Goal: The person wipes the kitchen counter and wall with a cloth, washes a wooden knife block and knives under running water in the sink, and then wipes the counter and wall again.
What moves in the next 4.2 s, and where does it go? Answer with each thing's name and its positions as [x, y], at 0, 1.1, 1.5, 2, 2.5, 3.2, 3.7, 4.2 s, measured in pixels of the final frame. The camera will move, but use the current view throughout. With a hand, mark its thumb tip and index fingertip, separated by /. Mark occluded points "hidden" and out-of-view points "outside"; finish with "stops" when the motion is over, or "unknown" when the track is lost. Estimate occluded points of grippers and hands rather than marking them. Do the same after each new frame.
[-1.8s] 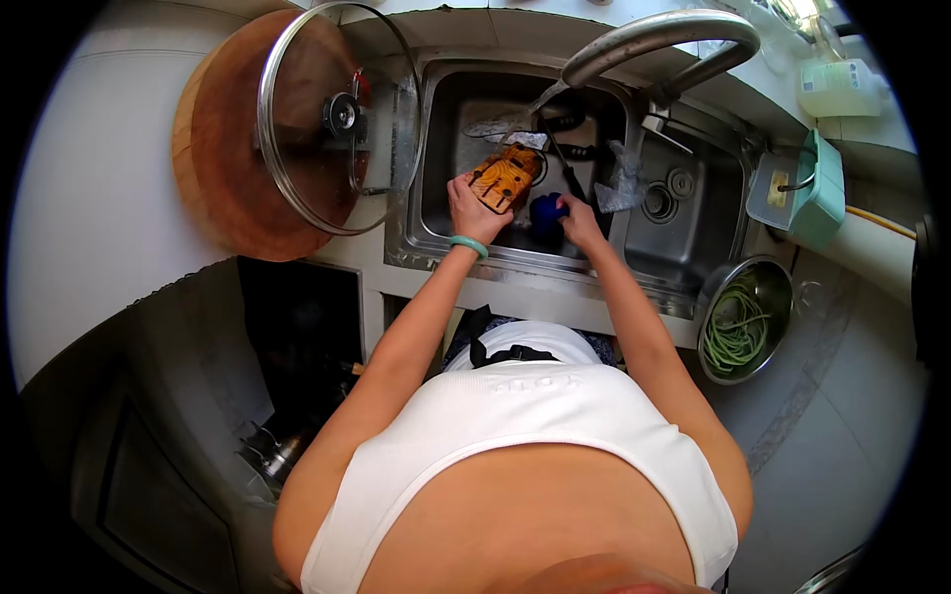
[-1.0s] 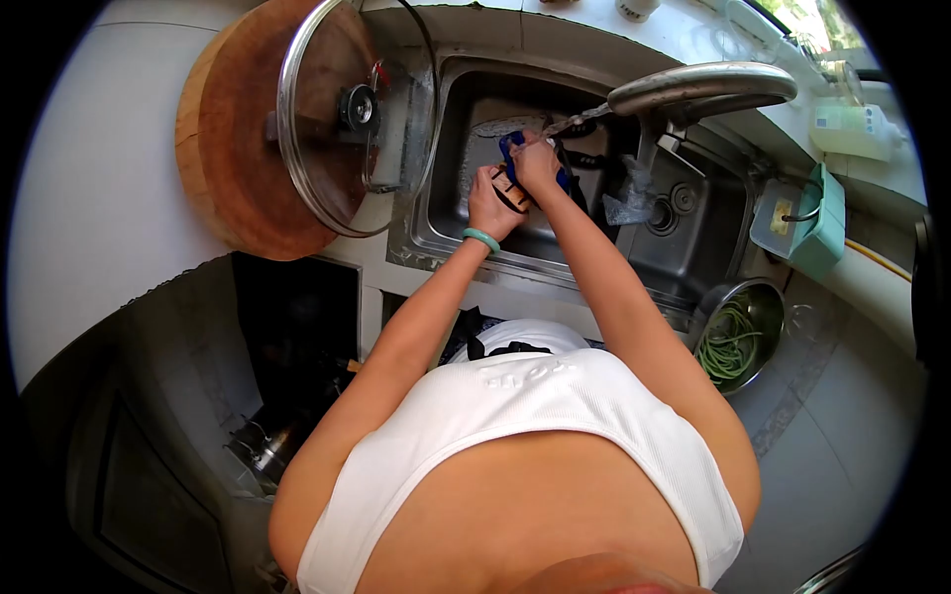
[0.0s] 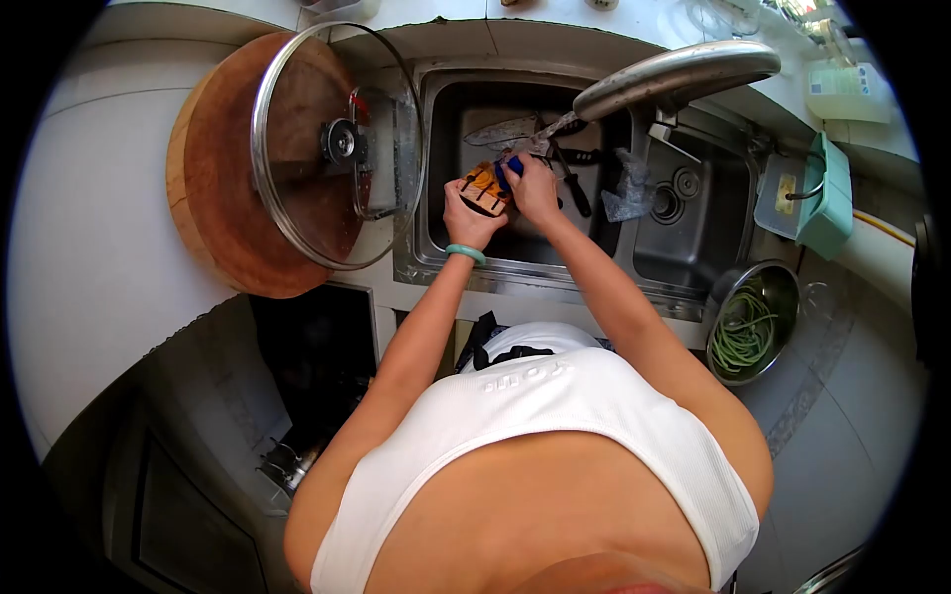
wooden knife block: [487, 187] [507, 208] [512, 206] [508, 204] [509, 205] [512, 193] [504, 197] [499, 193]
blue cloth: [510, 171] [527, 186] [528, 175] [536, 179] [540, 185] [554, 201] [538, 182] [546, 197]
left hand: [506, 207]/[465, 181] [509, 196]/[491, 189] [512, 191]/[499, 185] [507, 194]/[485, 188] [513, 196]/[493, 185] [508, 202]/[486, 194] [505, 197]/[476, 189] [502, 199]/[477, 195]
right hand: [504, 167]/[515, 160] [509, 174]/[509, 162] [521, 169]/[513, 155] [507, 181]/[503, 169] [509, 174]/[508, 163] [513, 192]/[514, 180] [518, 172]/[521, 162] [513, 193]/[503, 177]

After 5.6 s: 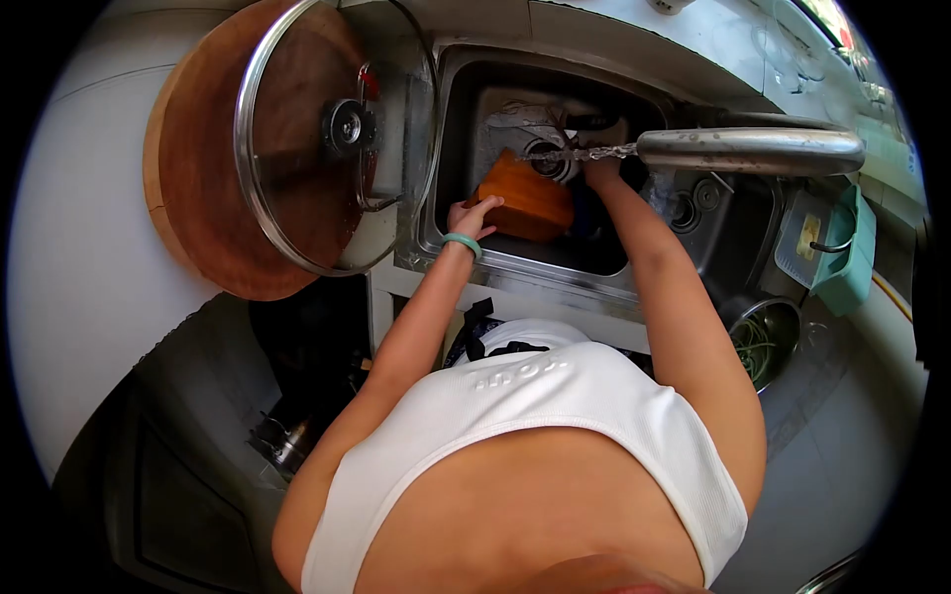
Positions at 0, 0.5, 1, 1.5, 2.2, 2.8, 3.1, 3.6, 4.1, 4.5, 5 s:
wooden knife block: [522, 199] [525, 199] [532, 191] [533, 191] [529, 190] [511, 192] [506, 191] [511, 203] [524, 224] [561, 242] [563, 235]
black-handled kitchen knife: [576, 150] [591, 173] [554, 235] [552, 217] [560, 211] [577, 156] [583, 164] stops
left hand: [499, 195]/[470, 195] [499, 188]/[482, 189] [500, 176]/[491, 178] [505, 175]/[498, 177] [508, 177]/[492, 172] [493, 199]/[460, 183] [510, 217]/[465, 179] [514, 241]/[476, 194] [496, 243]/[472, 204] [493, 231]/[512, 214] [501, 204]/[530, 231]
right hand: [586, 149]/[590, 130] [596, 190]/[619, 190] [570, 260]/[582, 243] [569, 249]/[578, 232] [569, 243]/[584, 225] [589, 175]/[588, 147] [617, 170]/[619, 174] [712, 148]/[694, 159] [653, 179]/[644, 195] [638, 248]/[643, 224] [622, 238]/[623, 238]

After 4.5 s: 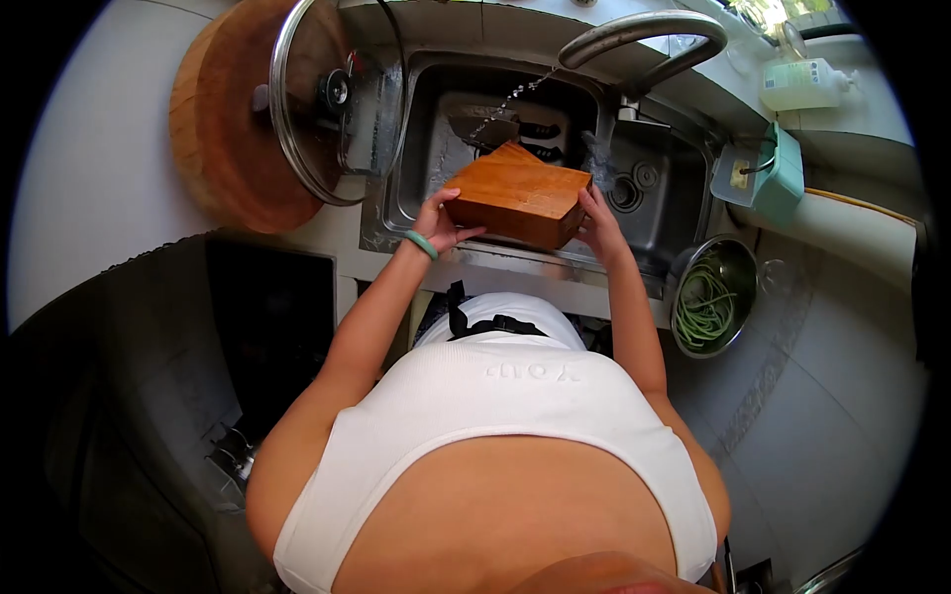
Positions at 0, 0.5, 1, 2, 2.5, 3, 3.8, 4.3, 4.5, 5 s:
wooden knife block: [516, 196] [519, 192] [496, 180] [505, 147] [503, 141] [485, 139] [477, 138] [477, 135] [476, 148] [457, 151]
left hand: [455, 187]/[470, 181] [460, 174]/[487, 200] [437, 171]/[468, 188] [509, 165]/[484, 111] [512, 155]/[482, 105] [491, 142]/[463, 119] [500, 152]/[457, 113] [486, 156]/[445, 115] [482, 169]/[446, 129] [471, 172]/[433, 141]
right hand: [584, 185]/[587, 181] [569, 181]/[570, 187] [503, 196]/[566, 140] [649, 128]/[649, 122] [635, 128]/[645, 110] [471, 135]/[472, 108] [477, 102]/[494, 90] [514, 114]/[513, 114] [510, 129]/[510, 132] [487, 93]/[466, 91]

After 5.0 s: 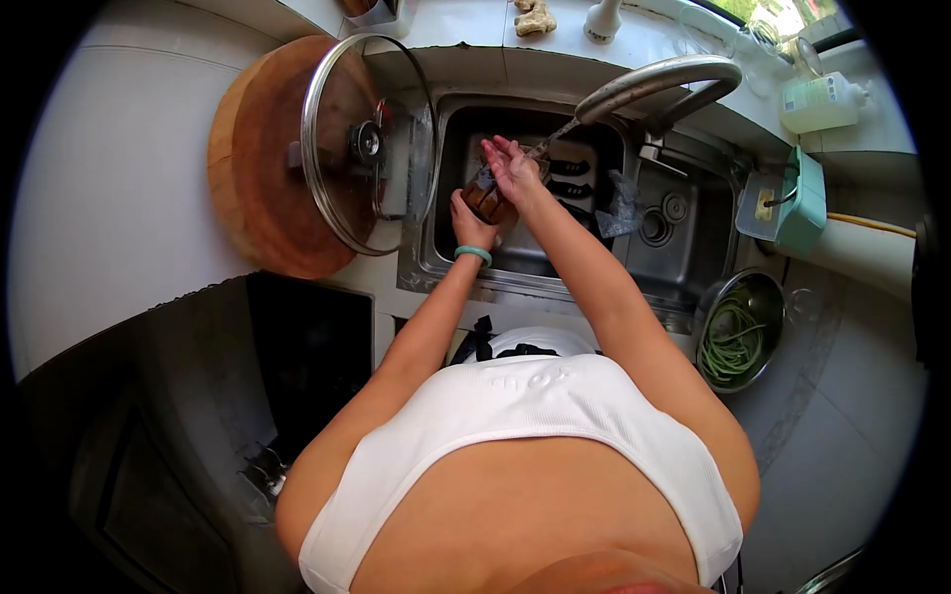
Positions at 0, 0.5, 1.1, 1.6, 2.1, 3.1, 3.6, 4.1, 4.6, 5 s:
wooden knife block: [489, 193] [488, 192] [492, 198] [487, 238] stops
blue cloth: [578, 221] [578, 221] [578, 221] [578, 221] [565, 231] [549, 238] [578, 246] [590, 231] [589, 243] [591, 245]
left hand: [503, 215]/[465, 185] [503, 218]/[462, 195] [503, 222]/[453, 197] [519, 266]/[505, 247] [548, 223]/[545, 227] [542, 266]/[509, 221] [561, 254]/[553, 212] [583, 237]/[588, 192] [565, 237]/[614, 238] [572, 228]/[584, 214]
right hand: [515, 135]/[495, 134] [530, 177]/[528, 162] [601, 206]/[602, 194] [649, 153]/[648, 168] [657, 166]/[656, 180] [561, 250]/[554, 211] [591, 265]/[591, 212] [566, 266]/[573, 214] [578, 246]/[560, 242] [571, 255]/[578, 248]

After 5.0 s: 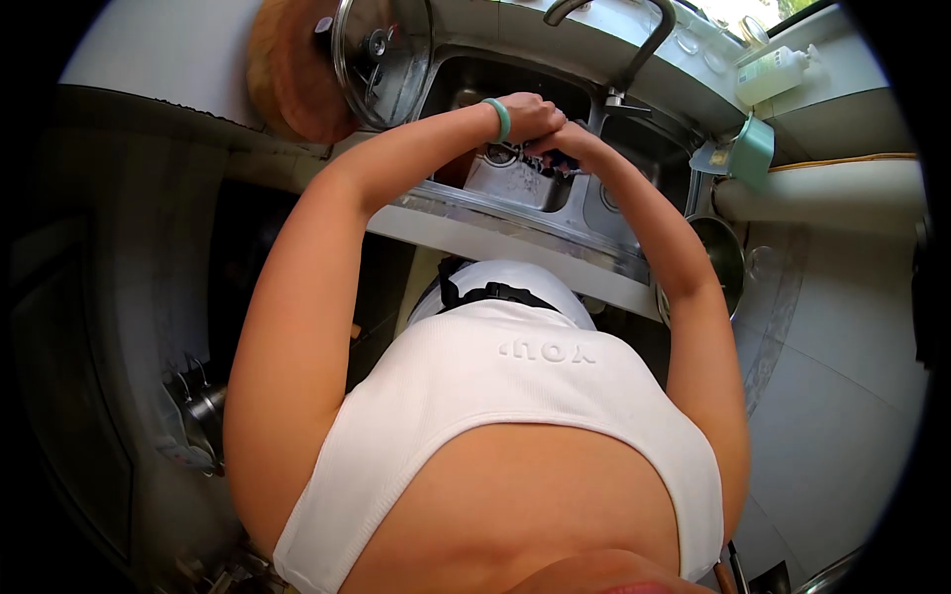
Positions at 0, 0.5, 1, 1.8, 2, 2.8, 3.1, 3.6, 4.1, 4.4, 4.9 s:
blue cloth: [550, 150] [537, 138] [530, 138] hidden hidden [519, 135] [502, 167] [340, 454] [315, 527] [303, 532] [284, 525]
left hand: [534, 130]/[545, 119] [522, 134]/[524, 126] [521, 159]/[520, 139] [533, 151]/[537, 140] [530, 151]/[531, 141] [540, 157]/[520, 136] [501, 171]/[478, 160] [335, 463]/[320, 443] [311, 531]/[311, 525] [294, 539]/[298, 539] [280, 525]/[277, 516]
right hand: [530, 148]/[538, 146] [538, 132]/[546, 118] [534, 157]/[542, 143] [534, 165]/[535, 146] [538, 152]/[542, 102] [537, 162]/[540, 154] [489, 195]/[489, 167] [320, 438]/[320, 429] [321, 535]/[311, 508] [307, 527]/[301, 519] [274, 531]/[280, 526]

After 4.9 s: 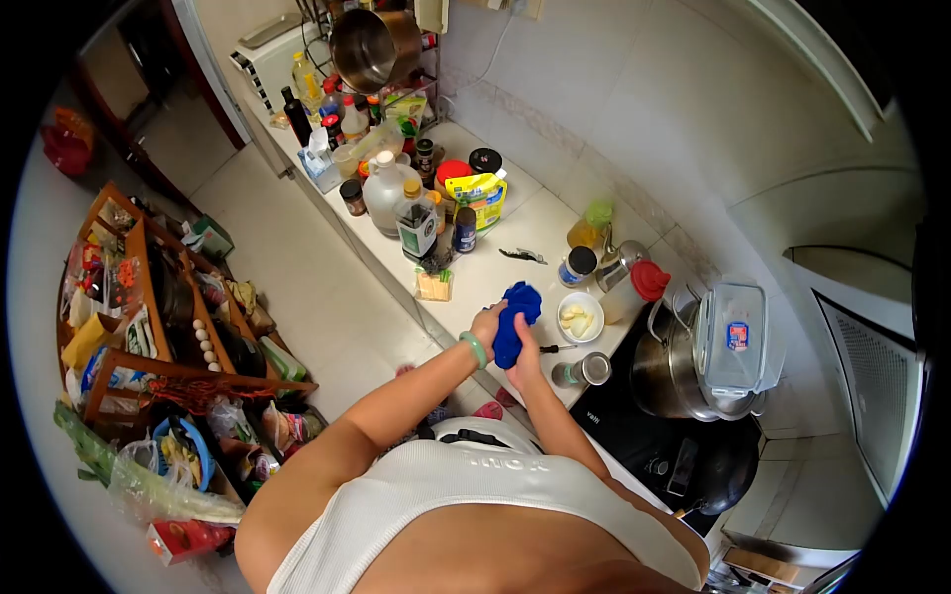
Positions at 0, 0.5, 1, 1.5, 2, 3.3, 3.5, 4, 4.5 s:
blue cloth: [516, 322] [530, 238] [572, 47] [516, 109] [455, 134] [521, 188] [519, 204] [517, 244] [518, 259]
left hand: [506, 294]/[523, 304] [491, 237]/[497, 247] [496, 295]/[501, 295] [493, 303]/[501, 300] [494, 308]/[502, 304] [496, 313]/[506, 306] [497, 292]/[502, 284] [459, 305]/[464, 301] [414, 285]/[417, 283]
right hand: [528, 308]/[508, 297] [529, 223]/[553, 219] [570, 51]/[570, 30] [519, 113]/[517, 102] [458, 141]/[455, 130] [515, 187]/[502, 185] [527, 203]/[512, 198] [524, 240]/[508, 234] [527, 253]/[509, 247]

